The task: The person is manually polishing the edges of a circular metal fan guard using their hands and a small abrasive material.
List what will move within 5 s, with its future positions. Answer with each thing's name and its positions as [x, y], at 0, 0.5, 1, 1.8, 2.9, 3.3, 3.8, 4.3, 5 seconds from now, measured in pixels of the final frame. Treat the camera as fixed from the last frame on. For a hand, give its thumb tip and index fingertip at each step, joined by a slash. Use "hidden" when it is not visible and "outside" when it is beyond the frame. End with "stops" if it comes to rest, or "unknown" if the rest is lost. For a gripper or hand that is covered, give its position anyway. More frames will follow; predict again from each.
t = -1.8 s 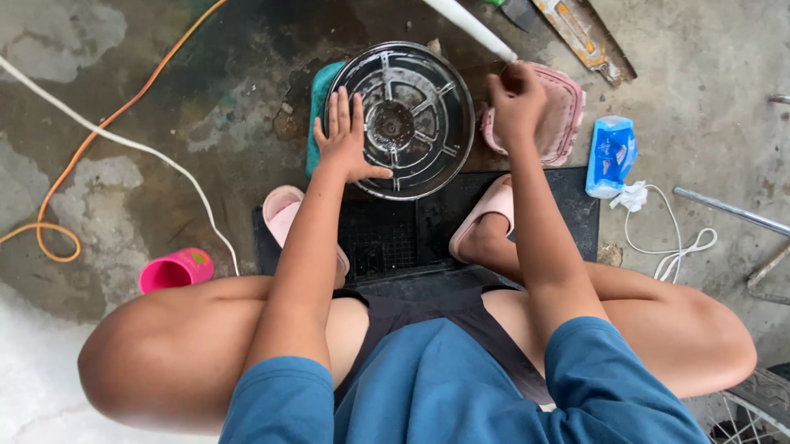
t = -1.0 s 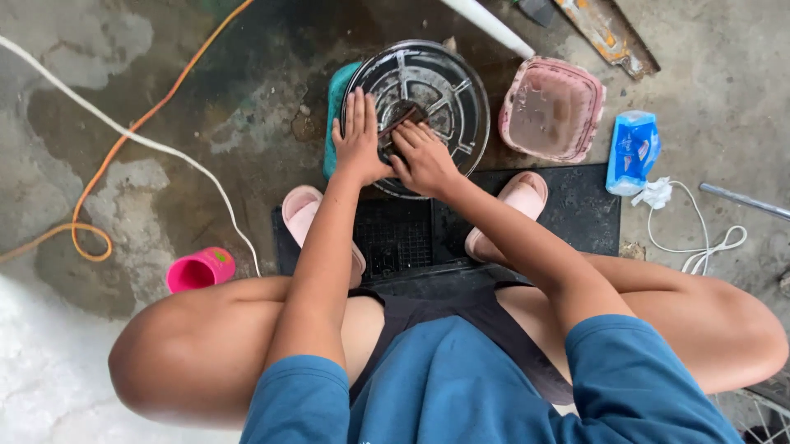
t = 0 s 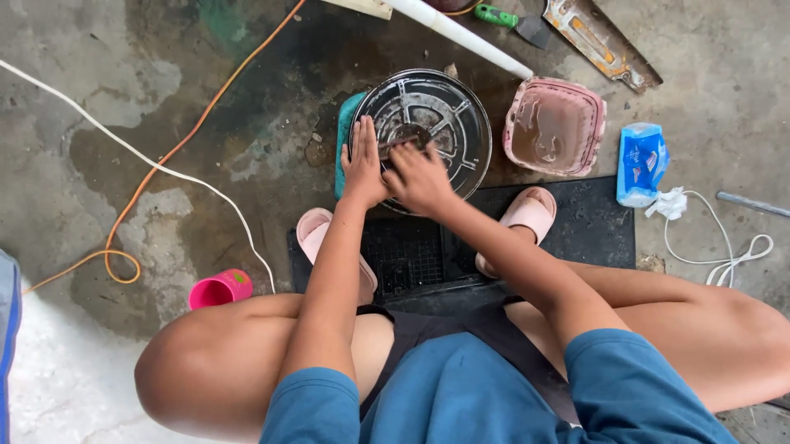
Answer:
round black metal fan guard: [420, 141] [423, 142] [437, 131] [437, 131] [426, 130] [423, 136] [417, 135] stops
small brown abrasive block: [400, 146] [398, 145] [416, 143] [416, 122] [401, 137] [408, 119] [401, 120] [401, 113] [386, 106]
left hand: [386, 183]/[368, 115] [383, 185]/[369, 115] [367, 156]/[362, 140] [513, 184]/[505, 176] [398, 171]/[363, 122] [398, 176]/[360, 126] [392, 177]/[355, 127] [392, 181]/[357, 130] [389, 183]/[357, 129]
right hand: [385, 169]/[394, 143] [381, 168]/[398, 143] [391, 177]/[411, 148] [384, 153]/[411, 124] [389, 167]/[407, 133] [386, 159]/[409, 129] [376, 161]/[403, 128] [376, 162]/[403, 123] [365, 154]/[393, 108]

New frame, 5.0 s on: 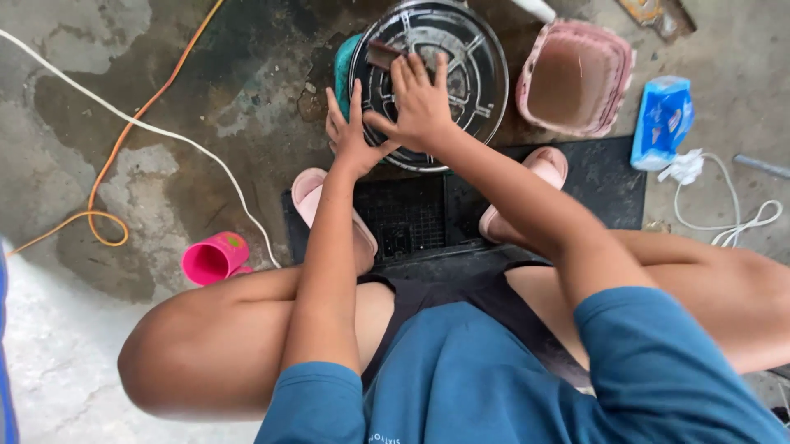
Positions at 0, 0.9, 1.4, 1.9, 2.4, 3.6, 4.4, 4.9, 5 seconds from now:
right hand: [368, 113]/[398, 60] [367, 107]/[403, 57] [366, 113]/[401, 66] [369, 98]/[402, 58] [370, 102]/[399, 55] [391, 72]/[414, 29] [362, 103]/[403, 61] [365, 108]/[402, 63] [368, 106]/[403, 62]

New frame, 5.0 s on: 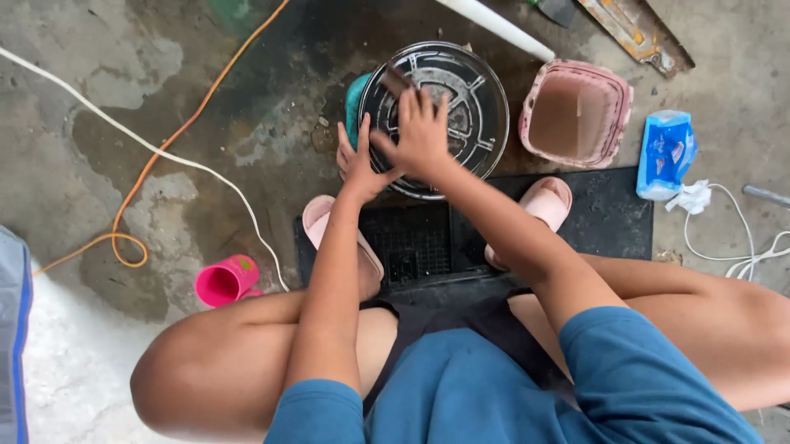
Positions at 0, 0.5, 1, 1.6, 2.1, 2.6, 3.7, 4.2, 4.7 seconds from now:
small brown abrasive block: [399, 85] [398, 83] [399, 86] [399, 86] [406, 76] [411, 74] [440, 97] [424, 97] [425, 84]
right hand: [374, 133]/[409, 92] [370, 128]/[405, 87] [370, 125]/[404, 91] [369, 122]/[405, 89] [379, 118]/[413, 83] [382, 121]/[417, 86] [441, 112]/[431, 95] [422, 109]/[420, 92] [428, 86]/[422, 72]

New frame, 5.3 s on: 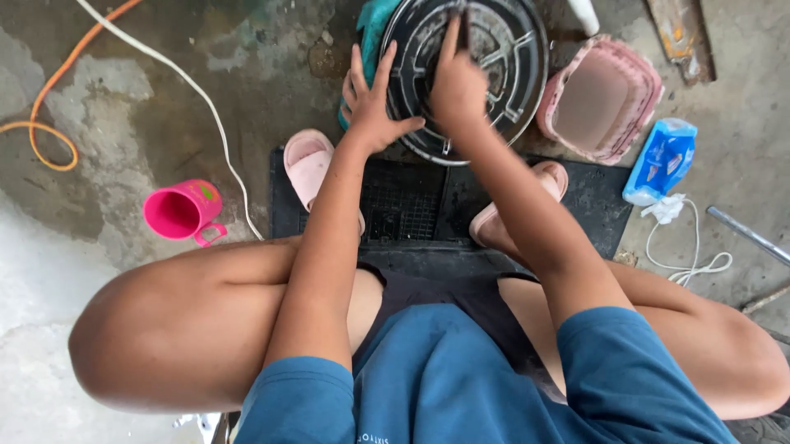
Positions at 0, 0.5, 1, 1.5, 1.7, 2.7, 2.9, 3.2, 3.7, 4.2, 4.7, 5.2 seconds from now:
round black metal fan guard: [463, 73] [464, 68] [459, 69] [461, 72] [462, 70] [461, 71] [463, 76] [463, 79] [461, 79] [458, 88] stops
small brown abrasive block: [463, 32] [466, 25] [454, 52] [459, 13] [455, 32] [452, 107] [460, 123] [490, 136] [492, 116] [538, 99] [539, 116] [535, 113]
left hand: [420, 124]/[394, 48] [419, 127]/[392, 49] [419, 126]/[390, 50] [419, 119]/[385, 45] [419, 126]/[385, 53] [417, 116]/[395, 52] [414, 109]/[395, 53] [417, 102]/[395, 54] [404, 87]/[394, 54] [418, 110]/[390, 62] [415, 106]/[389, 59] [404, 97]/[391, 59]
right hand: [448, 68]/[459, 16] [446, 61]/[464, 13] [437, 77]/[456, 32] [439, 56]/[454, 4] [439, 64]/[453, 14] [444, 135]/[453, 99] [465, 150]/[465, 114] [481, 156]/[494, 123] [483, 142]/[496, 109] [515, 111]/[527, 91] [503, 141]/[541, 107] [490, 148]/[536, 105]

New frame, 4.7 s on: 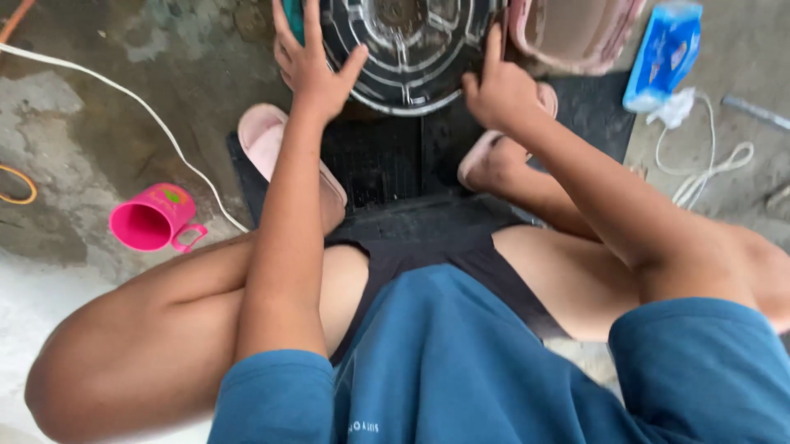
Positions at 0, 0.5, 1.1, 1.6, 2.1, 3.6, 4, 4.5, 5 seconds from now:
round black metal fan guard: [405, 15] [401, 18] [406, 18] [399, 10] [401, 12] outside outside [398, 4] [392, 11]
small brown abrasive block: [502, 32] [496, 29] [400, 132] [357, 84] [325, 39] [293, 4] outside [295, 18] outside
left hand: [362, 52]/[313, 0] [346, 44]/[317, 1] [325, 44]/[304, 1] [312, 37]/outside [311, 37]/outside [302, 17]/[287, 6] outside [308, 23]/[287, 22] outside
right hand: [468, 71]/[503, 19] [455, 83]/[497, 18] [405, 166]/[397, 101] [346, 143]/[347, 70] [334, 68]/[323, 47] outside [362, 14]/outside [362, 25]/outside [350, 26]/outside

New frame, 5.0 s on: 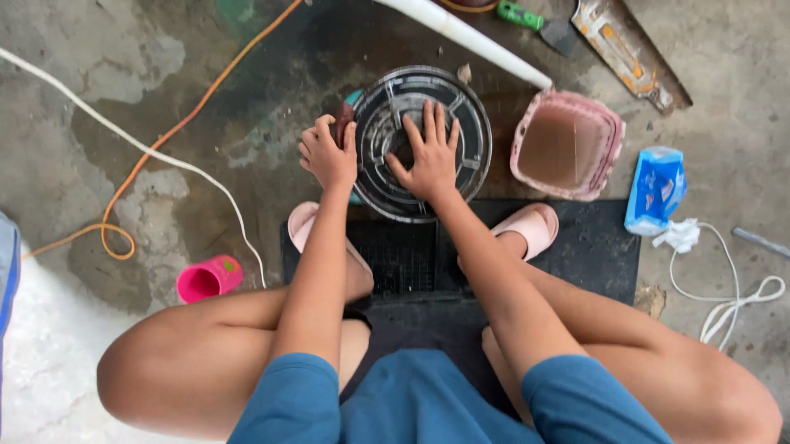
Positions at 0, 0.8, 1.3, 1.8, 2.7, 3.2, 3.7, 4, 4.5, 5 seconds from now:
round black metal fan guard: [417, 144] [416, 144] [413, 133] [414, 135] [418, 133] [428, 140] [429, 134] [430, 137] [419, 116] [422, 135]
small brown abrasive block: [343, 123] [338, 137] [341, 152] [357, 91] [357, 88] [353, 127] [352, 94] [355, 121] [348, 151] [348, 123]
left hand: [352, 121]/[332, 120] [350, 139]/[330, 138] [351, 156]/[334, 155] [361, 94]/[333, 87] [365, 93]/[326, 77] [361, 135]/[339, 122] [368, 94]/[349, 90] [363, 129]/[354, 130] [359, 154]/[351, 160] [355, 127]/[344, 138]
right hand: [385, 154]/[404, 116] [383, 156]/[404, 118] [387, 145]/[401, 108] [379, 149]/[401, 105] [379, 149]/[406, 102] [395, 157]/[407, 116] [394, 163]/[401, 109] [408, 158]/[402, 120] [360, 136]/[367, 102] [377, 153]/[373, 127]

